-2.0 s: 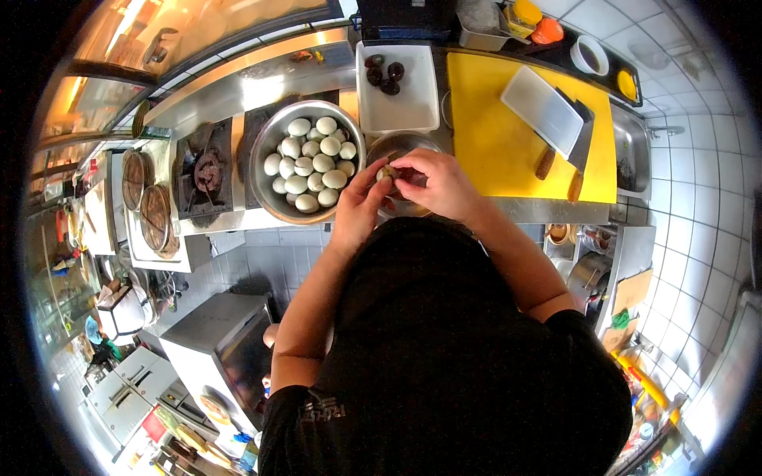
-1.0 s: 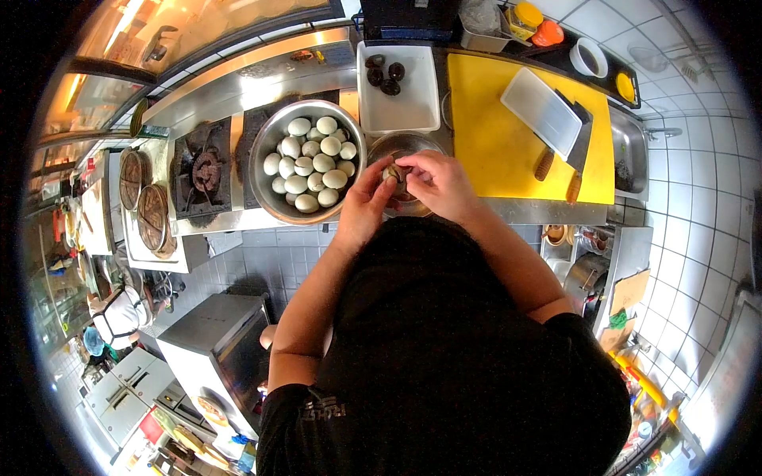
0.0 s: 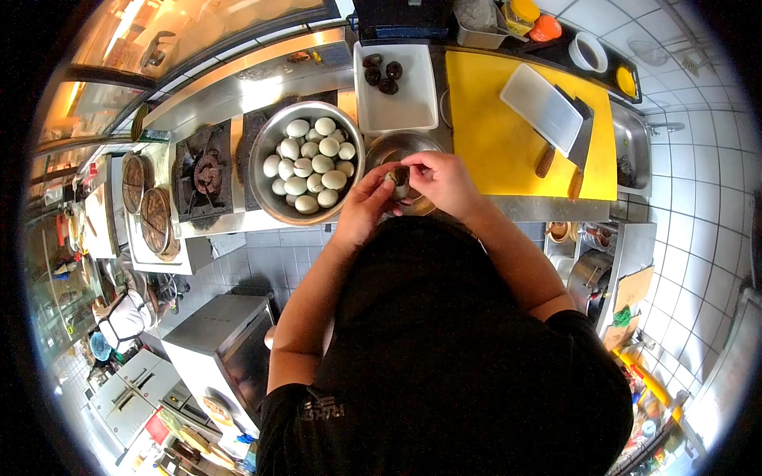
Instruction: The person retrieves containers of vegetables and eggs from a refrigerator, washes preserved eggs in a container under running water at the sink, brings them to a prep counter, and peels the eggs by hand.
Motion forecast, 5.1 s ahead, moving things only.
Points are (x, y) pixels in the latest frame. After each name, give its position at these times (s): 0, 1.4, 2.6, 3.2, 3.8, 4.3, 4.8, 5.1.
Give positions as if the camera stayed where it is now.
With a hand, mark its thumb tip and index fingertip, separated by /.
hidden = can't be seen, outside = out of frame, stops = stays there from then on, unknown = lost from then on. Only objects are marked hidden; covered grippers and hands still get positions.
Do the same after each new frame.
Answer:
left hand: (395, 184)/(399, 166) (406, 193)/(397, 170) (402, 192)/(392, 162) (405, 195)/(399, 163) (396, 190)/(388, 164) (398, 189)/(394, 169) (378, 174)/(379, 160) (394, 180)/(380, 159)

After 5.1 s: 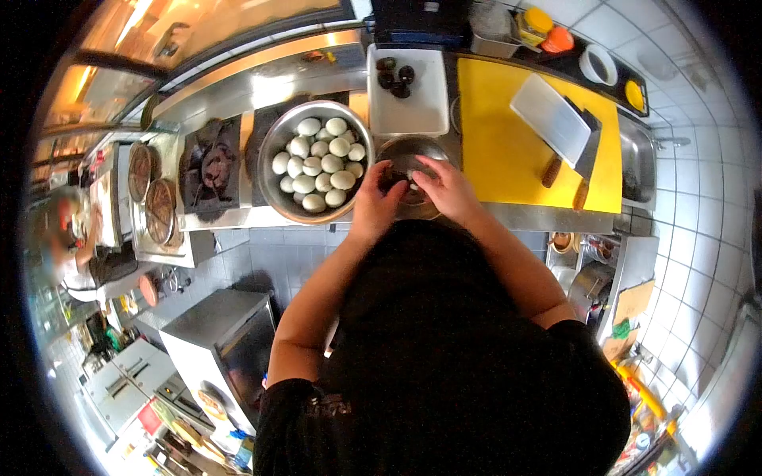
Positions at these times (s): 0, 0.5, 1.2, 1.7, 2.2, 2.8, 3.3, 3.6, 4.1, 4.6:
preserved egg: (394, 181) (425, 110) (413, 104) stops
preserved egg: hidden (301, 168) (367, 162) (398, 167) (396, 179) (393, 176) (395, 175) (402, 173) stops
left hand: (403, 183)/(390, 161) (312, 175)/(310, 155) (373, 178)/(361, 142) (400, 187)/(393, 156) (398, 196)/(395, 165) (401, 193)/(385, 163) (402, 186)/(389, 163) (404, 189)/(396, 164) (409, 191)/(397, 168) (411, 190)/(398, 168)
right hand: (416, 176)/(419, 163) (411, 119)/(417, 105) (385, 171)/(381, 152) (414, 169)/(409, 164) (409, 176)/(409, 172) (421, 164)/(417, 159) (403, 184)/(403, 166) (412, 181)/(409, 165) (416, 184)/(412, 170) (421, 179)/(419, 164)

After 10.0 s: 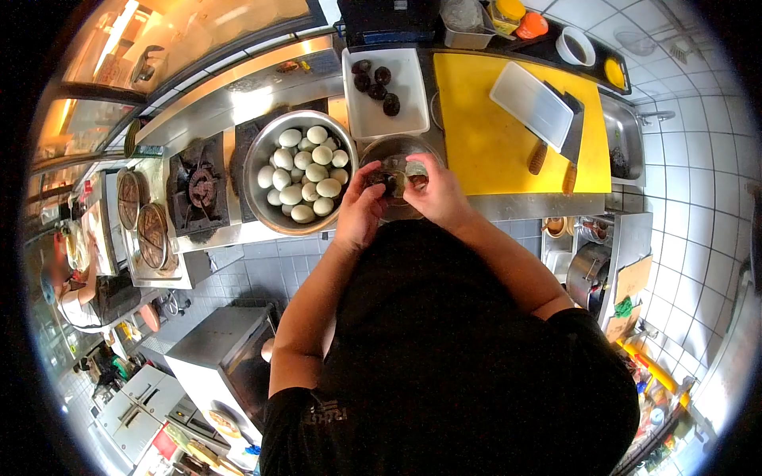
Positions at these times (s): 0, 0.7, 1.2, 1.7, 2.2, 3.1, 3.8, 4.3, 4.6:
preserved egg: (377, 183) (379, 178) (408, 134) (398, 110) (400, 88) stops
preserved egg: (292, 194) (292, 194) (288, 193) (289, 188) (308, 178) (381, 172) (381, 174) (385, 178) (388, 178)
left hand: (381, 188)/(380, 163) (388, 188)/(371, 162) (308, 197)/(305, 178) (306, 202)/(306, 179) (314, 191)/(306, 173) (389, 190)/(376, 161) (387, 190)/(378, 163) (389, 195)/(383, 168) (392, 195)/(385, 169)
right hand: (406, 186)/(410, 158) (405, 172)/(396, 161) (400, 120)/(399, 120) (391, 106)/(398, 101) (379, 153)/(375, 134) (393, 171)/(390, 159) (397, 172)/(396, 161) (398, 175)/(399, 167) (398, 175)/(400, 168)

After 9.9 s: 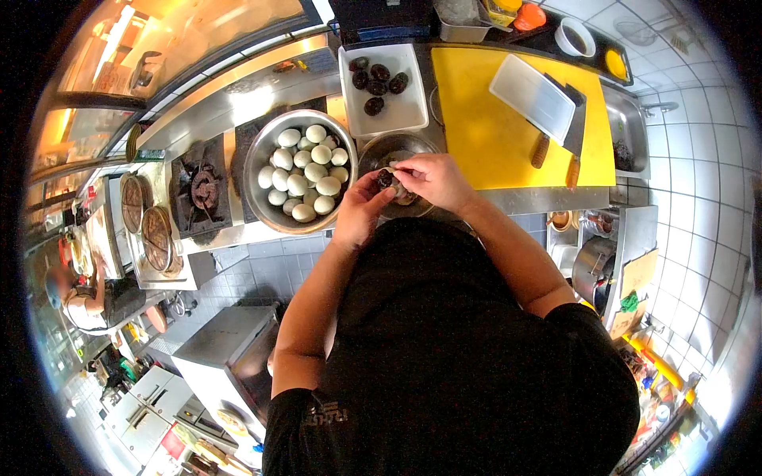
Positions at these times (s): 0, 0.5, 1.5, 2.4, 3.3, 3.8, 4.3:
preserved egg: (387, 180) (384, 180) (386, 180) (385, 183) (371, 183) (376, 185) (379, 183)
left hand: (393, 190)/(394, 174) (389, 192)/(390, 171) (392, 194)/(386, 165) (396, 195)/(386, 170) (384, 188)/(366, 167) (390, 192)/(373, 168) (395, 193)/(379, 165)
right hand: (397, 176)/(397, 166) (406, 164)/(401, 166) (404, 170)/(400, 171) (407, 170)/(403, 175) (411, 187)/(405, 177) (386, 184)/(387, 171) (411, 160)/(413, 157)

